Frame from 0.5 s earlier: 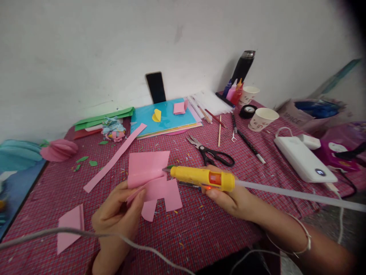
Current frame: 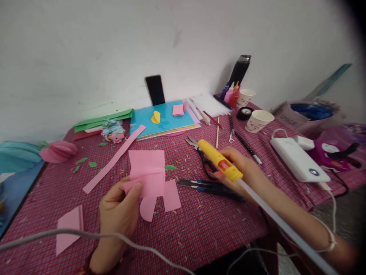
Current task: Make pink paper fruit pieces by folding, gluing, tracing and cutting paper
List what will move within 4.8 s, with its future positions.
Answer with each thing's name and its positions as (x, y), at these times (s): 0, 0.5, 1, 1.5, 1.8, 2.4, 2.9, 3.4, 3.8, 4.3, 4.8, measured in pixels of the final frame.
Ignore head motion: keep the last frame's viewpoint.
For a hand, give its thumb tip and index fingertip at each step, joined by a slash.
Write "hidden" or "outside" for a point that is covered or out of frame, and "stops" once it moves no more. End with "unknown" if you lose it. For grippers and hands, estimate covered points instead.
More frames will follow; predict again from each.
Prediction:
yellow hot glue gun: (220, 161) (239, 158) (240, 161) stops
stack of folded pink paper: (147, 173) (152, 170) (149, 168) (156, 170) (154, 167) (159, 171) (161, 173) (162, 170) (162, 179) (141, 174) (143, 173)
left hand: (140, 181)/(137, 185) (143, 181)/(147, 180) (138, 183)/(149, 184) (147, 182)/(149, 183) (148, 184)/(149, 183) (147, 178)/(152, 180) (152, 179)/(154, 180) (152, 178)/(154, 180) (153, 181)/(150, 182) (137, 177)/(132, 178) (139, 175)/(134, 176)
right hand: (215, 172)/(216, 162) (230, 165)/(226, 163) (165, 170)/(171, 172) (168, 174)/(174, 179) (172, 169)/(179, 167) (172, 171)/(175, 175) (171, 169)/(175, 173) (172, 168)/(177, 171) (169, 173)/(175, 175) (182, 158)/(188, 157) (189, 175)/(178, 165)

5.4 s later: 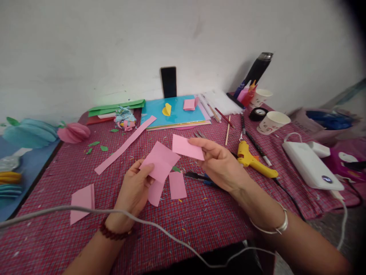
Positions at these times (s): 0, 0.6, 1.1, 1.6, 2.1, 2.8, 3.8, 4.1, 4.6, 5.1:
stack of folded pink paper: (160, 160) (162, 161) (166, 166) (165, 170) (168, 175) stops
single folded pink paper piece: (188, 147) (195, 146) (197, 145) (182, 163) (184, 167) stops
left hand: (157, 164)/(152, 162) (160, 165)/(155, 170) (160, 168)/(156, 167) (165, 169)/(160, 172) (166, 171)/(162, 171) (167, 173)/(164, 173) (167, 172)/(163, 172) (168, 172)/(164, 171) stops
right hand: (199, 165)/(192, 142) (201, 145)/(203, 146) (199, 149)/(204, 153) (185, 164)/(192, 170) (188, 163)/(194, 171) (187, 164)/(192, 172) stops

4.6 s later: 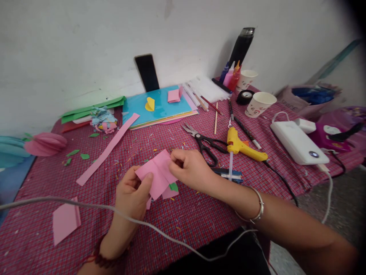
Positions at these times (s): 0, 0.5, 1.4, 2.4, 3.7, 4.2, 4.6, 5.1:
stack of folded pink paper: (156, 176) (156, 175) (156, 175) (156, 168) (154, 167) (159, 178) (158, 182) (162, 177)
left hand: (153, 173)/(149, 172) (154, 173)/(150, 172) (155, 174)/(150, 174) (152, 173)/(146, 174) (151, 176)/(148, 178) (158, 183)/(159, 185) (158, 186)/(162, 189) (161, 186)/(163, 187)
right hand: (171, 163)/(177, 170) (171, 163)/(177, 170) (170, 163)/(177, 169) (167, 156)/(176, 167) (169, 172)/(159, 153) (167, 171)/(160, 157) (166, 173)/(162, 170) (170, 170)/(158, 150)

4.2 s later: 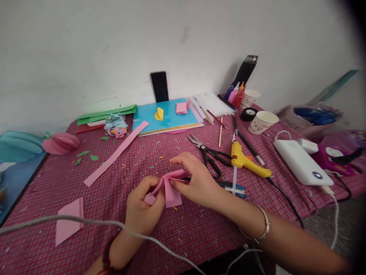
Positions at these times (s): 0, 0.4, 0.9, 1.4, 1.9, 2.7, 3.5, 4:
stack of folded pink paper: (166, 185) (166, 188) (169, 183) (165, 180) (166, 174) (167, 173) (168, 178) (168, 180)
left hand: (165, 189)/(165, 191) (164, 193)/(169, 196) (168, 193)/(170, 193) (163, 185)/(156, 184) (164, 183)/(161, 175) (164, 181)/(162, 173) (166, 183)/(166, 183) (166, 183)/(163, 188)
right hand: (174, 179)/(169, 164) (174, 181)/(171, 177) (177, 178)/(168, 158) (174, 179)/(172, 153) (177, 179)/(171, 155) (179, 178)/(171, 156) (179, 178)/(170, 158) (169, 201)/(168, 163)

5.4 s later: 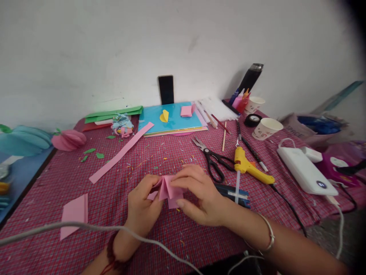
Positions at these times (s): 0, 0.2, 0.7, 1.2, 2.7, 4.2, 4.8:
stack of folded pink paper: (165, 187) (165, 187) (165, 182) (168, 183) (168, 178) (171, 187) (173, 186)
left hand: (165, 188)/(166, 187) (166, 189)/(168, 187) (166, 184)/(164, 181) (167, 180)/(163, 185) (153, 183)/(160, 182) (166, 190)/(168, 196) (161, 190)/(165, 188)
right hand: (176, 203)/(172, 188) (175, 205)/(169, 192) (180, 186)/(176, 169) (171, 210)/(169, 165) (185, 179)/(175, 179) (182, 181)/(181, 184) (181, 182)/(178, 182)

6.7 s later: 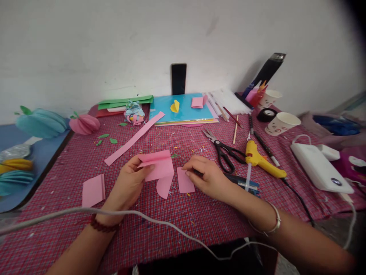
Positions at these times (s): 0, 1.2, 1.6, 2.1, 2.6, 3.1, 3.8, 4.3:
stack of folded pink paper: (157, 165) (149, 166) (176, 179) (194, 168) (189, 179) (192, 188) (184, 186) (185, 192)
left hand: (155, 164)/(153, 158) (146, 156)/(147, 154) (167, 168)/(172, 166) (176, 206)/(155, 192) (192, 199)/(185, 208) (177, 207)/(188, 201) (180, 198)/(183, 190) (183, 196)/(182, 201)
right hand: (188, 172)/(183, 174) (187, 172)/(183, 170) (194, 202)/(194, 188) (204, 170)/(214, 173) (200, 177)/(205, 184) (205, 187)/(208, 193) (200, 228)/(202, 189) (195, 213)/(192, 174)

